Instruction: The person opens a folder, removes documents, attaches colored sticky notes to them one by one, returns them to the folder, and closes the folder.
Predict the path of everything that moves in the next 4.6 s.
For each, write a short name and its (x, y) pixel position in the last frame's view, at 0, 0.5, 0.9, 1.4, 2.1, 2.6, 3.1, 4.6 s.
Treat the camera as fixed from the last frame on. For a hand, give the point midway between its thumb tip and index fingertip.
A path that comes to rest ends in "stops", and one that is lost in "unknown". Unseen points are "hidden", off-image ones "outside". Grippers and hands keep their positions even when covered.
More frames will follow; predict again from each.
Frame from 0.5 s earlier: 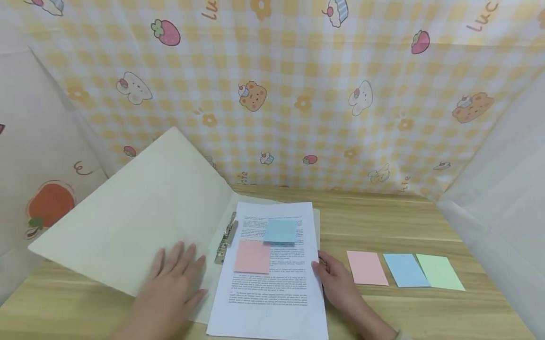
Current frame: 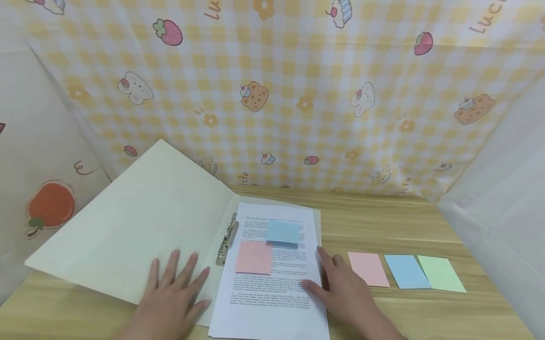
left hand: (206, 290) (208, 290) (208, 290) (208, 290) (208, 292) (208, 293) (209, 289) (230, 218)
right hand: (304, 264) (268, 312) (265, 308) (264, 301) unknown

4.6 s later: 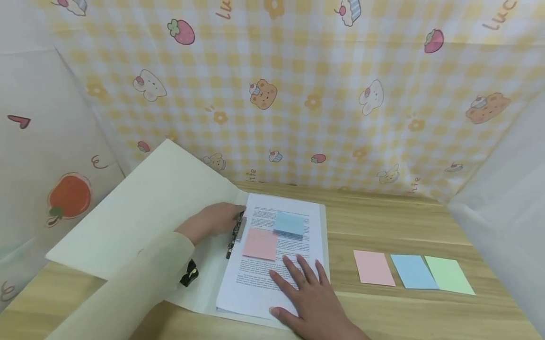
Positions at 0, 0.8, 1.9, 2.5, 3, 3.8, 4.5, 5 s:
cream plastic folder: (175, 219) (175, 219) (175, 219) (175, 219) (175, 219) (175, 219) (237, 235) (263, 242)
left hand: (237, 214) (226, 221) (223, 259) (228, 271) (227, 265) unknown

